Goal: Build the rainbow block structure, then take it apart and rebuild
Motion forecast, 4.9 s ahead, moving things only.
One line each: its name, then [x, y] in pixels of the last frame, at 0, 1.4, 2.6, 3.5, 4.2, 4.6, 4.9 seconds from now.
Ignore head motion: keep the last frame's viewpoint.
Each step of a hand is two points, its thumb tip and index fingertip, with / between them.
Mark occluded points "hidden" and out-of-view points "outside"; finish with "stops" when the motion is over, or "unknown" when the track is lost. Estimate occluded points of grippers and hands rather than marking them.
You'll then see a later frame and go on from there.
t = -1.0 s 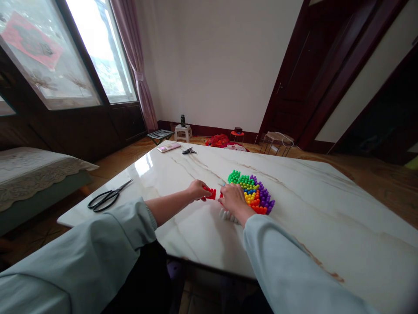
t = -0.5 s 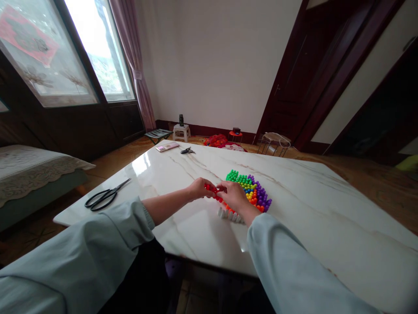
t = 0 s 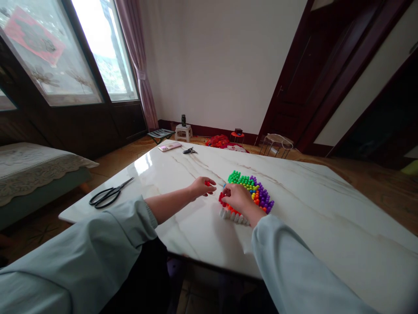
red building block: [225, 192] [239, 179] [271, 219] [264, 222] stops
left hand: [218, 190]/[216, 186] [217, 169]/[220, 176] [223, 191]/[218, 190] [217, 189]/[215, 189] [217, 221]/[212, 200] [219, 216]/[212, 198] [219, 217]/[213, 199]
right hand: [225, 200]/[223, 197] [238, 178]/[239, 178] [278, 219]/[270, 214] [273, 206]/[269, 206] [275, 226]/[272, 226] [276, 233]/[274, 231] [278, 235]/[275, 234]

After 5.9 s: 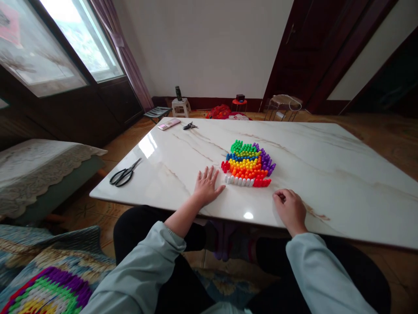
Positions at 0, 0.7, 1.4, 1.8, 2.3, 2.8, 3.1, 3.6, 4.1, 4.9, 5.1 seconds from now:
bunch of rainbow building blocks: [247, 165] [247, 165] [241, 163] [224, 159] [216, 154] [219, 154] [210, 151] [200, 150] [198, 151] [196, 148] [195, 144]
left hand: [225, 186]/[218, 170] [234, 194]/[222, 165] [234, 186]/[235, 171] [203, 171]/[202, 163] [207, 173]/[205, 162] [208, 175]/[209, 165] [211, 177]/[211, 161] [211, 179]/[210, 162] [214, 178]/[210, 162] [196, 166]/[187, 161] [191, 166]/[189, 163]
right hand: [277, 195]/[276, 196] [275, 173]/[282, 166] [242, 177]/[245, 171] [209, 170]/[213, 162] [214, 151]/[212, 146] [247, 158]/[249, 153] [222, 157]/[226, 154] [247, 140]/[249, 139] [213, 142]/[216, 143] [202, 163]/[208, 156] [198, 165]/[199, 159]

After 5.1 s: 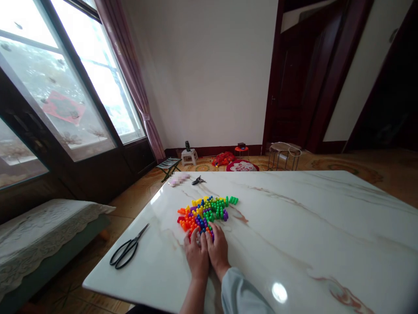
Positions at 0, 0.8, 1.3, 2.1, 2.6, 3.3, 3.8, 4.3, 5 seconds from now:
bunch of rainbow building blocks: [205, 215] [209, 210] [209, 210] [209, 210] [209, 210] [210, 202] [241, 221] [245, 231] [245, 233]
purple building block: hidden [269, 227] [356, 270] stops
small orange building block: hidden [253, 209] [265, 190] stops
left hand: [201, 235]/[199, 230] [256, 216]/[252, 205] [202, 224]/[190, 216] [219, 219]/[220, 214] [224, 216]/[219, 207] [208, 211]/[210, 207] [244, 208]/[248, 203] [216, 197]/[212, 190] [196, 201]/[195, 203]
right hand: [208, 233]/[209, 224] [263, 220]/[263, 215] [232, 221]/[232, 212] [225, 216]/[221, 214] [253, 210]/[252, 206] [214, 209]/[214, 205] [248, 208]/[246, 204] [271, 238]/[271, 223] [268, 238]/[269, 222]

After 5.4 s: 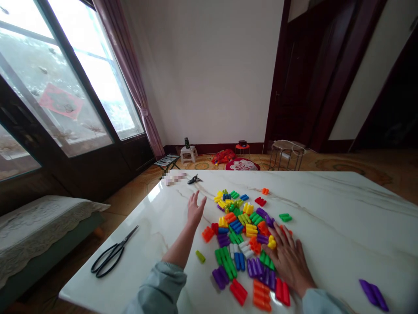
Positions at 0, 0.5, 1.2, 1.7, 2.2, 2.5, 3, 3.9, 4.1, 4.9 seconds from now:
bunch of rainbow building blocks: [243, 237] [244, 237] [244, 237] [241, 234] [241, 234] [238, 235] [235, 226] [238, 227] [238, 225] [232, 228]
green building block: [285, 217] [285, 217] [285, 217] [285, 217] [285, 217] [285, 217] [285, 217] [285, 217] [272, 213] hidden
left hand: [209, 196]/[203, 191] [235, 233]/[232, 215] [247, 237]/[245, 221] [234, 294]/[227, 255] [226, 279]/[220, 248] [241, 310]/[229, 255] [238, 285]/[236, 250] stops
right hand: [266, 244]/[270, 228] [267, 243]/[269, 227] [265, 242]/[268, 227] [265, 241]/[268, 227] [265, 230]/[265, 228] [263, 260]/[271, 242] [260, 271]/[261, 250] [275, 191]/[281, 188] [260, 190]/[258, 187] [237, 202]/[237, 203]

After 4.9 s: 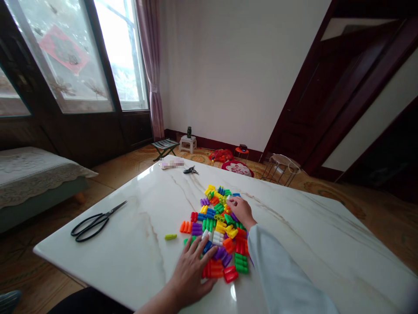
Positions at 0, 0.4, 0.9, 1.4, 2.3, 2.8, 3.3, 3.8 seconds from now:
left hand: [210, 278]/[218, 249] [211, 279]/[219, 249] [213, 283]/[218, 249] [211, 281]/[219, 249] [209, 268]/[216, 244] [213, 275]/[216, 247] [207, 273]/[216, 248] [207, 278]/[215, 251]
right hand: [228, 201]/[228, 203] [222, 196]/[221, 198] [211, 200]/[204, 195] [219, 194]/[217, 195] [255, 230]/[256, 225] [227, 238]/[238, 230] [241, 213]/[247, 210] [233, 192]/[234, 193]

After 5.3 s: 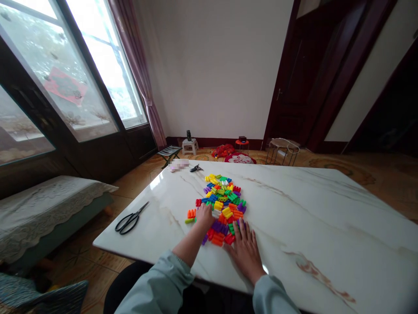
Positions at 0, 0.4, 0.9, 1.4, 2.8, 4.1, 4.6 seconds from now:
blue building block: hidden hidden hidden [237, 227] [238, 211] [238, 209] [259, 217]
left hand: [215, 214]/[211, 209] [215, 211]/[211, 206] [217, 206]/[217, 206] [232, 221]/[230, 220] [233, 242]/[231, 220] stops
right hand: [225, 242]/[234, 223] [226, 241]/[233, 223] [226, 241]/[234, 223] [236, 235]/[240, 220] [238, 212]/[237, 210] [240, 207]/[240, 208] [264, 214]/[261, 212]

